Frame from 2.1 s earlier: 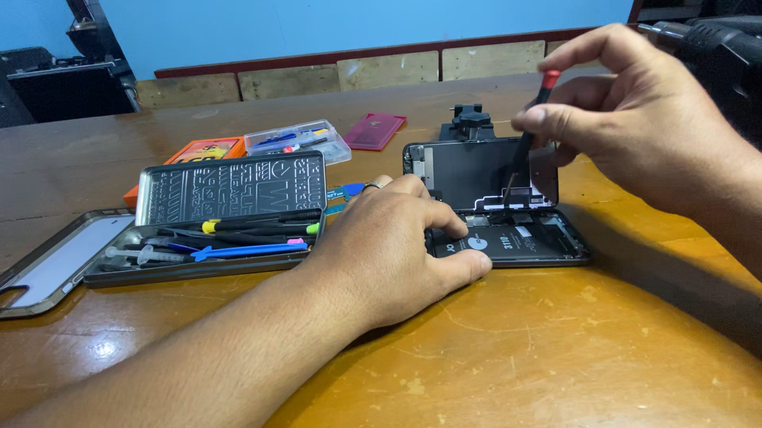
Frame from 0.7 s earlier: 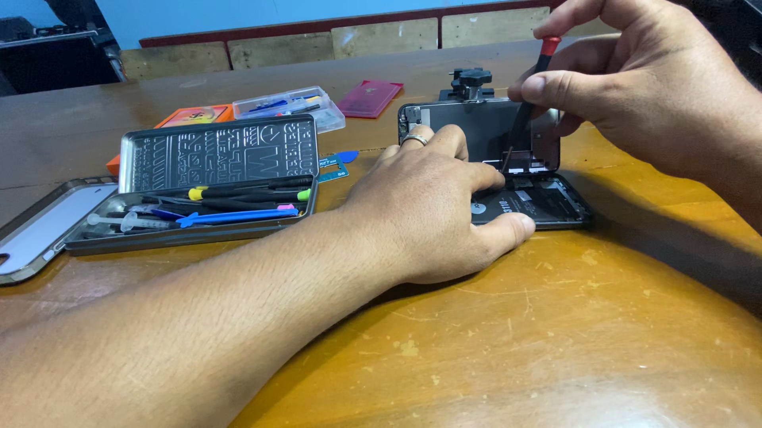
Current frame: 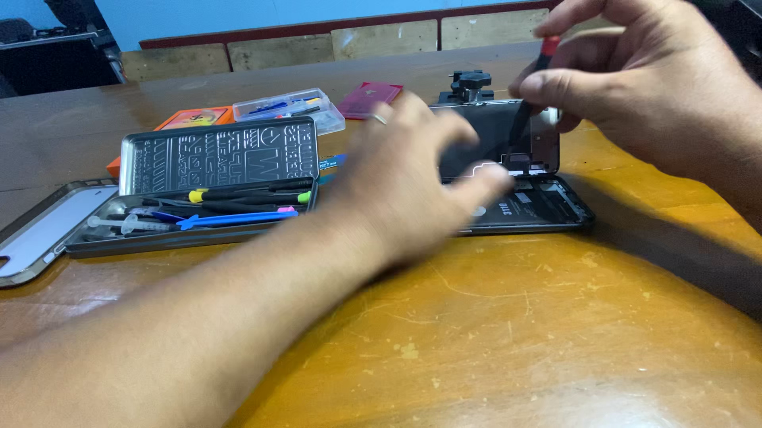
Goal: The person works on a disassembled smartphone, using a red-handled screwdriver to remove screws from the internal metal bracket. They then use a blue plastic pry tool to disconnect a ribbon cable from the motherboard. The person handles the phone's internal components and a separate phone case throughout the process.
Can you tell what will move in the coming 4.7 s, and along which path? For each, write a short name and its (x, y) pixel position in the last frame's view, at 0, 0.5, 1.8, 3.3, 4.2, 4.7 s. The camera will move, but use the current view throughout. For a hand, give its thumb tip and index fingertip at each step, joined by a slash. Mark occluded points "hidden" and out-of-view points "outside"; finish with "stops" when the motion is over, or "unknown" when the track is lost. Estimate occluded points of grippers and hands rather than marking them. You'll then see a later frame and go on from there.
black screwdriver with red cap: (525, 107) (631, 87) hidden (556, 53) (510, 112) (508, 111)
opened smartphone: (512, 181) (488, 176) stops
left hand: (498, 187)/(461, 145) (419, 175)/(393, 140) (418, 168)/(398, 129) (425, 153)/(387, 65) (474, 202)/(456, 195) (474, 200)/(459, 193)
right hand: (533, 78)/(537, 40) (608, 45)/(604, 40) (537, 152)/(551, 152) (587, 6)/(580, 0) (517, 76)/(513, 46) (516, 74)/(502, 38)

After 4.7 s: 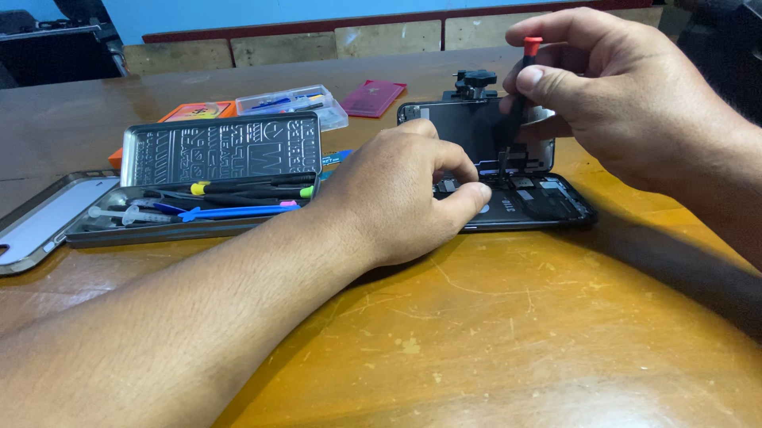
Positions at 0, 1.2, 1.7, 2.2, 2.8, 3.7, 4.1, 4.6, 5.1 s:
left hand: (480, 198)/(465, 191) (529, 200)/(498, 190) (514, 215)/(478, 186) (513, 237)/(476, 182) (509, 236)/(475, 177) (505, 236)/(469, 178) (505, 239)/(473, 179) (506, 238)/(471, 179) (427, 114)/(414, 96)
right hand: (525, 73)/(510, 37) (534, 76)/(520, 37) (523, 81)/(514, 43) (529, 74)/(518, 46) (526, 72)/(514, 42) (526, 69)/(516, 54) (528, 67)/(515, 56) (519, 80)/(515, 48) (514, 90)/(509, 49)

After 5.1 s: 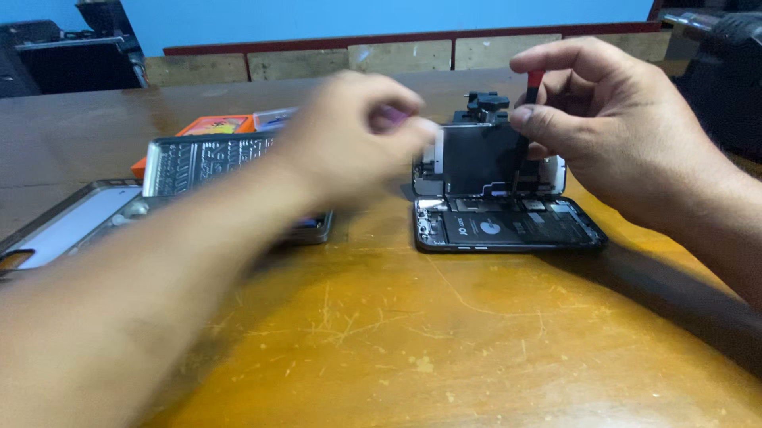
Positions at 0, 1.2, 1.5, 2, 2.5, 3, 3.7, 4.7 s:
translucent phone case: (71, 224) (57, 219) (72, 184) (291, 225) (380, 263) (325, 244) (331, 251) (304, 243)
open metal tool tin: (196, 178) (196, 178) (196, 178) (196, 178) (196, 178) (174, 188) stops
left hand: (437, 135)/(424, 117) (54, 213)/(62, 212) (75, 177)/(88, 170) (255, 195)/(275, 179) (338, 244)/(341, 249) (289, 225)/(294, 230) (340, 231)/(333, 224) (311, 219)/(307, 206)

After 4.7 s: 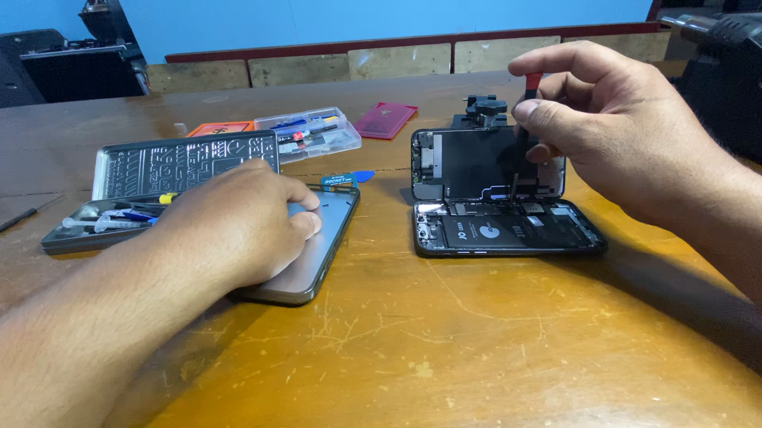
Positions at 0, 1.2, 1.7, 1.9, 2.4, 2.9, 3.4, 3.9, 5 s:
black screwdriver with red cap: (523, 139) (525, 137) (524, 136) (524, 133) (521, 138) (521, 138) (530, 134) (512, 119) (518, 118)
translucent phone case: (307, 247) (286, 221) stops
left hand: (314, 223)/(309, 210) (461, 191)/(460, 185) (464, 193)/(457, 189) (466, 193)/(457, 192) (467, 199)/(459, 194) (464, 200)/(458, 193) (474, 203)/(460, 194) (484, 185)/(465, 189) (314, 194)/(311, 196)
right hand: (526, 110)/(518, 76) (527, 101)/(516, 73) (528, 97)/(517, 80) (527, 101)/(522, 83) (523, 105)/(521, 108) (527, 104)/(523, 105) (551, 85)/(536, 90) (547, 65)/(532, 61) (548, 71)/(551, 39)

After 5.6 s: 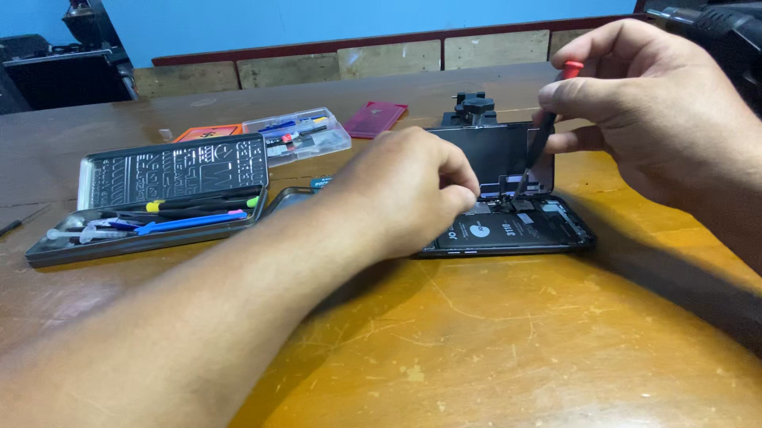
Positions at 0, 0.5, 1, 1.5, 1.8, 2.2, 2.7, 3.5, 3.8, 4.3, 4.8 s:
black screwdriver with red cap: (543, 133) (531, 143) stops
left hand: (468, 198)/(468, 199) (465, 215)/(464, 214) (461, 210)/(453, 211) (458, 207)/(451, 209) (455, 210)/(453, 212) (455, 209)/(449, 214) (450, 209)/(449, 214) (451, 207)/(449, 210) stops
right hand: (553, 88)/(562, 70) (536, 102)/(543, 82) (534, 102)/(541, 82) (531, 104)/(536, 86) (527, 96)/(533, 87) (527, 100)/(528, 87) (534, 98)/(521, 84) (533, 101)/(523, 79) (533, 100)/(518, 76) (533, 108)/(527, 76) (535, 105)/(528, 71)

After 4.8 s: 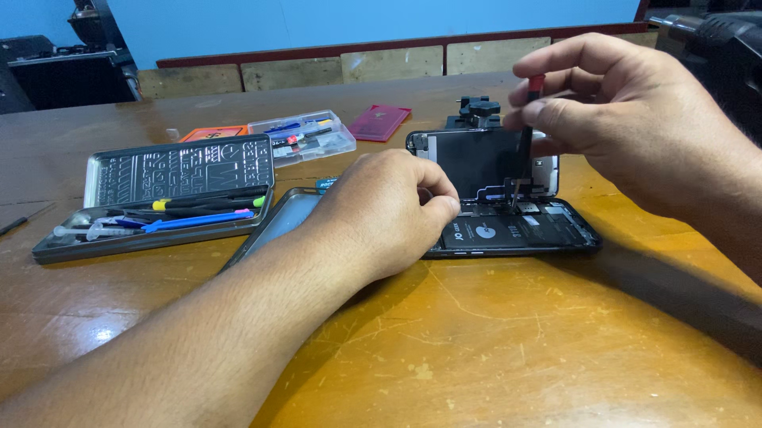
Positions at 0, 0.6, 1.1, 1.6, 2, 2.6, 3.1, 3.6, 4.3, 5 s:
black screwdriver with red cap: (525, 143) (527, 144) (531, 140) (521, 127) (508, 127) (461, 117) (474, 121) (548, 136) (546, 152) (552, 156)
left hand: (455, 206)/(449, 212) (453, 209)/(451, 213) (462, 209)/(452, 217) (470, 210)/(456, 207) (477, 212)/(462, 206) (313, 200)/(303, 199) (316, 211)/(311, 206) (390, 181)/(384, 179) (473, 216)/(461, 219) (472, 217)/(459, 218)
right hand: (533, 109)/(526, 75) (535, 108)/(529, 80) (541, 96)/(536, 64) (554, 73)/(547, 54) (542, 69)/(536, 64) (506, 67)/(504, 58) (517, 68)/(514, 60) (579, 86)/(576, 78) (570, 104)/(572, 98) (583, 110)/(580, 106)

